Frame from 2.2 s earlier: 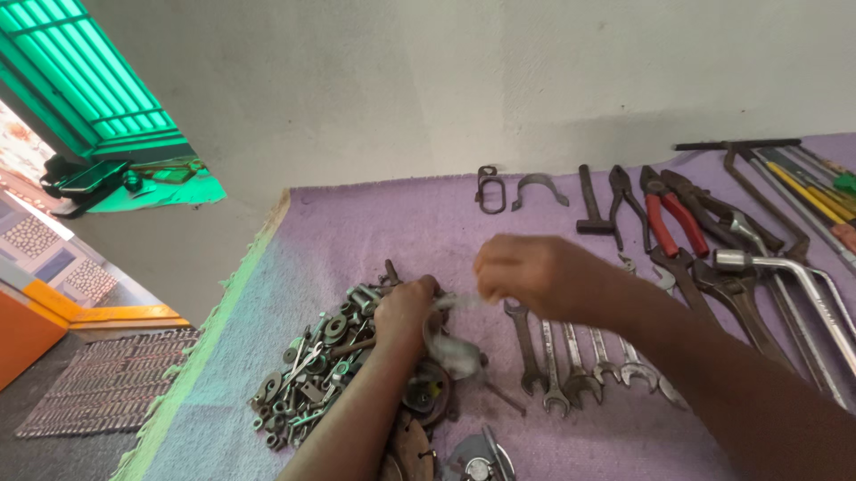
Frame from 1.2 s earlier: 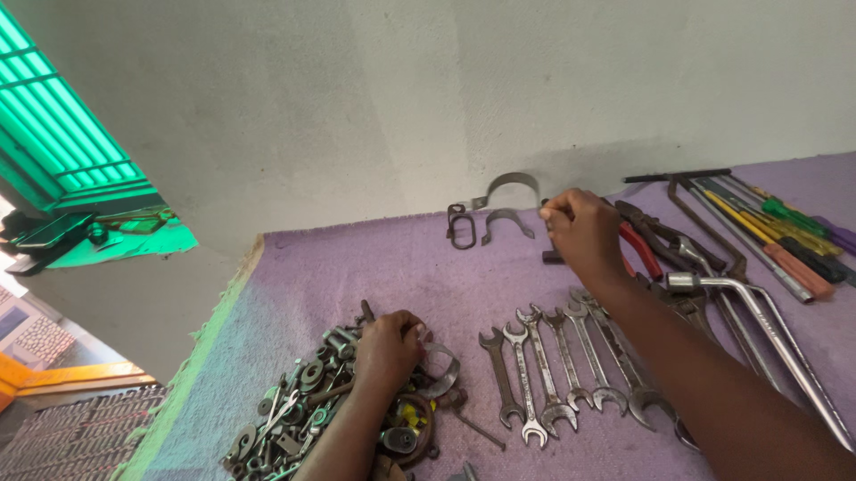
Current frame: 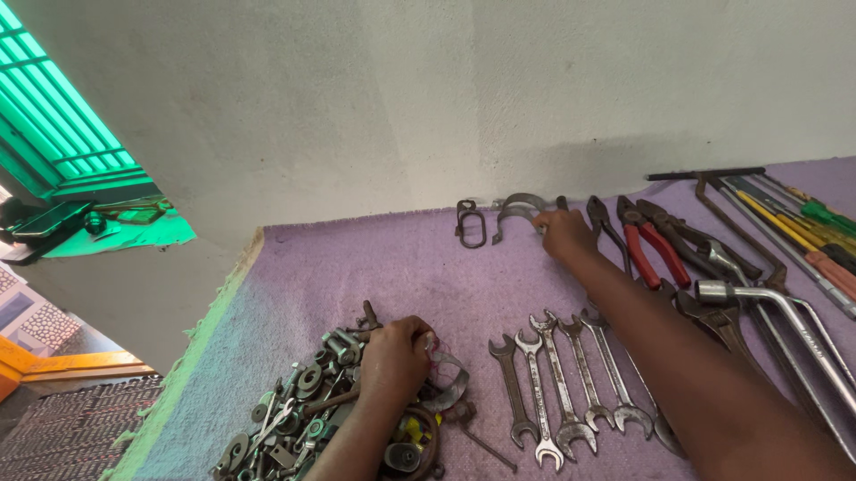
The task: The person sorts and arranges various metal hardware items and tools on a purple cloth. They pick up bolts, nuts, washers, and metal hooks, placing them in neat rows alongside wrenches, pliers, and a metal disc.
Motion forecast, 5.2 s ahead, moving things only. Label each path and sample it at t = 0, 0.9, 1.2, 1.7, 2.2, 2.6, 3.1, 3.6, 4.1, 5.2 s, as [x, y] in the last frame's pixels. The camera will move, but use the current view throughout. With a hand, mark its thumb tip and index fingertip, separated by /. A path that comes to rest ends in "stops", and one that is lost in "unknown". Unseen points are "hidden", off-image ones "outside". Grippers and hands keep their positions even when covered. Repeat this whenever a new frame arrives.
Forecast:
grey curved metal pipe clamp: [455, 385] [455, 385] [455, 385] [435, 277] [410, 274] [507, 161] [539, 178] [528, 195] [526, 195] [530, 206]
left hand: [429, 335]/[427, 335] [424, 334]/[427, 331] [405, 311]/[414, 312] [419, 309]/[417, 307] [408, 311]/[401, 317] [408, 307]/[398, 290] [412, 310]/[403, 291] [417, 311]/[410, 291] [409, 314]/[416, 299] [395, 418]/[407, 409]
right hand: [549, 231]/[535, 225] [539, 230]/[534, 222] [477, 363]/[459, 348] [466, 279]/[460, 286] [453, 306]/[452, 292] [538, 188]/[539, 184] [563, 206]/[559, 205] [557, 222]/[552, 216] [549, 224]/[539, 207] [523, 230]/[517, 222]

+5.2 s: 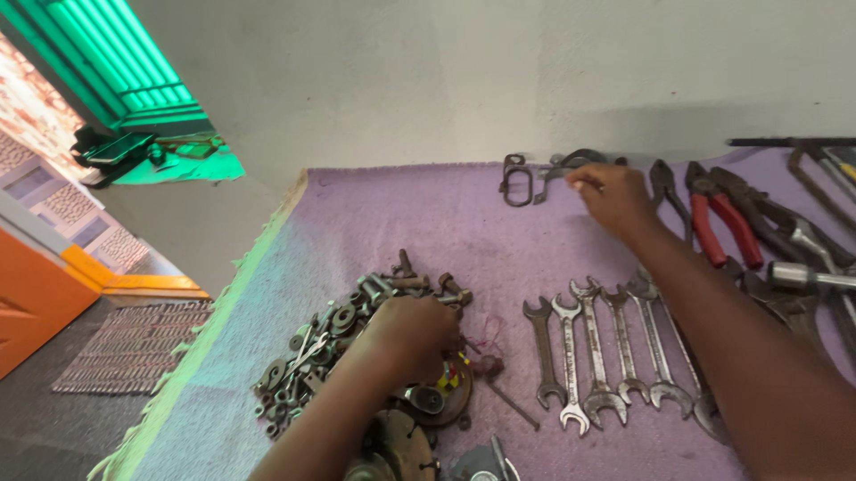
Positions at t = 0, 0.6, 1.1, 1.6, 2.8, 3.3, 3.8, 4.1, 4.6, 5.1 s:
rusty C-shaped ring: [461, 390] [445, 219] [528, 190] [509, 205] stops
small rusty slotted cutting disc: [404, 441] [404, 441] [404, 441] [404, 441] [404, 441] [410, 456] [446, 383] [521, 238] [651, 127] outside
left hand: [426, 360]/[437, 353] [431, 255]/[426, 259] [462, 289]/[452, 264] [427, 263]/[437, 250] [420, 328]/[429, 312] [405, 317]/[425, 297] [415, 321]/[426, 297] [411, 286]/[424, 278] [426, 304]/[445, 291] [438, 326]/[445, 288]
right hand: [576, 185]/[570, 177] [476, 253]/[483, 267] [545, 207]/[544, 222] [533, 224]/[532, 222] [437, 341]/[444, 348] [412, 444]/[409, 414] [465, 348]/[438, 323] [549, 208]/[530, 178] [693, 88]/[693, 51] outside

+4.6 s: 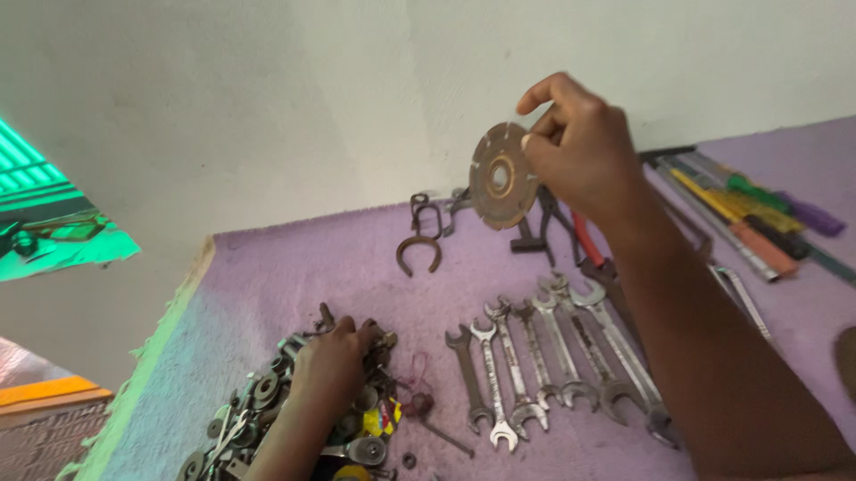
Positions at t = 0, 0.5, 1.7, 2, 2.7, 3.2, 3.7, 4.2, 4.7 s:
small rusty slotted cutting disc: [502, 176] [742, 234] outside outside outside outside outside outside outside
large rusty round plate with holes: [845, 363] [845, 363] [845, 363] outside [831, 358] [830, 359] [815, 345] stops
left hand: [352, 356]/[371, 339] [363, 377]/[367, 337] outside outside outside outside outside outside outside
right hand: [534, 140]/[527, 112] [797, 192]/[793, 166] outside outside outside outside outside/[845, 358] outside outside

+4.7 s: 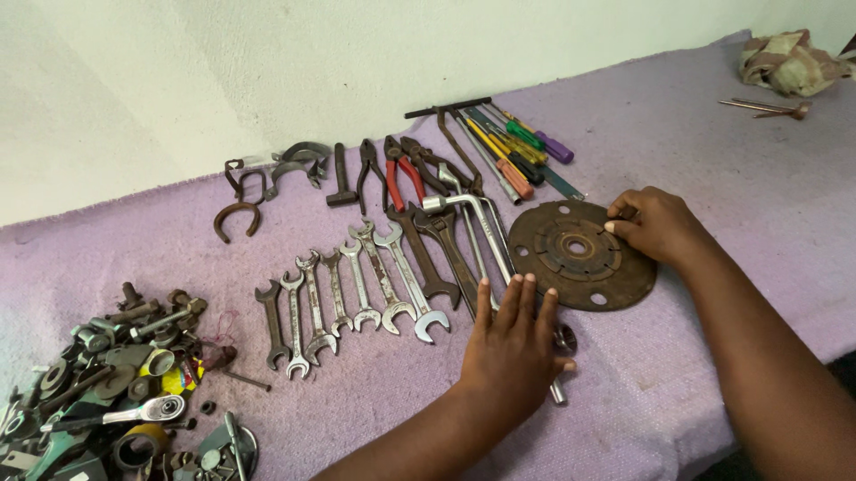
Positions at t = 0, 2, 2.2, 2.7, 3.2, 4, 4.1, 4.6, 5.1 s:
small rusty slotted cutting disc: [578, 247] [543, 253] stops
thin silver metal rod: [235, 446] [235, 446] [235, 446] [235, 446] [235, 446] [224, 476] [222, 477] [223, 470] [268, 470]
silver hex bolt: hidden hidden hidden [158, 315] [158, 315] [170, 349] [188, 357] [207, 388] [207, 388]
left hand: [572, 364]/[550, 290] [442, 273]/[433, 267] [256, 256]/[250, 239] outside/[21, 327] [118, 335]/[95, 312] [203, 411]/[211, 351] [215, 421]/[233, 366] [117, 353]/[140, 328] [95, 329]/[111, 313]

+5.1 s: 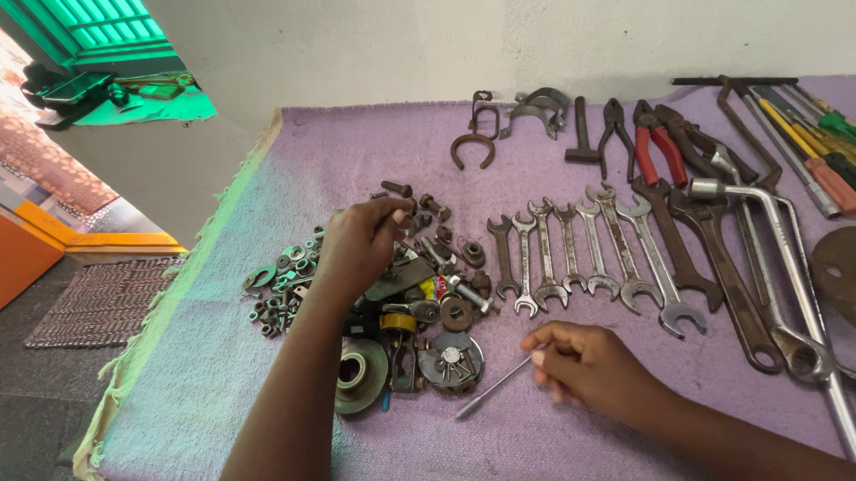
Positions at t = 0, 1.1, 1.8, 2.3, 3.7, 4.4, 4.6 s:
silver hex bolt: [469, 294] [470, 304] hidden hidden [559, 146] [590, 160] [591, 162]
left hand: [399, 215]/[407, 205] [446, 301]/[456, 289] [523, 263]/[525, 258] [549, 140]/[558, 132] [556, 170]/[551, 155] [583, 185]/[579, 169] [579, 187]/[578, 171]
right hand: [542, 348]/[531, 345] [531, 365]/[520, 356] [553, 274]/[552, 260] [592, 131]/[593, 126] [610, 132]/[609, 128] [614, 129]/[613, 119] [605, 150]/[599, 142]

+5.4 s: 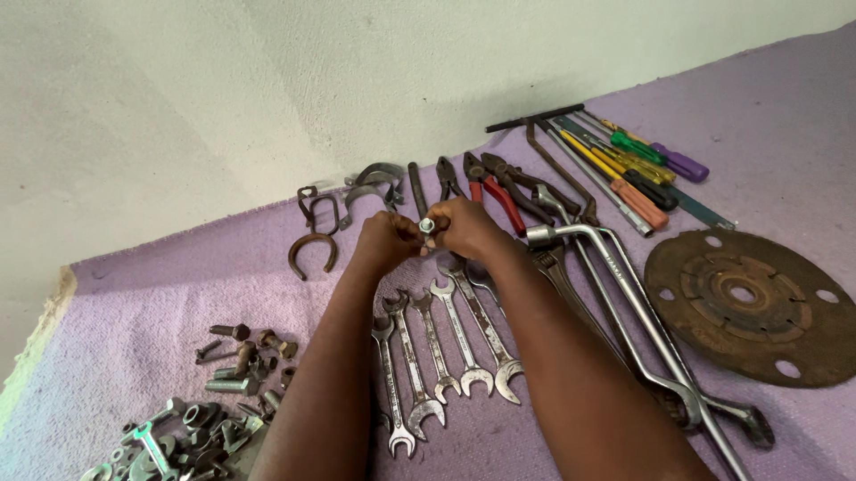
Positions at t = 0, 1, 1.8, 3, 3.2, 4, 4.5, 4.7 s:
left hand: [423, 251]/[419, 240] [423, 254]/[421, 246] [412, 249]/[413, 241] [422, 257]/[420, 244] [420, 257]/[419, 244] [393, 207]/[396, 198] [290, 238]/[284, 225] [255, 301]/[246, 285]
right hand: [432, 243]/[426, 228] [426, 246]/[423, 229] [430, 255]/[423, 230] [436, 255]/[434, 237] [441, 250]/[435, 235] [438, 249]/[437, 242] [459, 202]/[449, 193] [439, 170]/[437, 155]

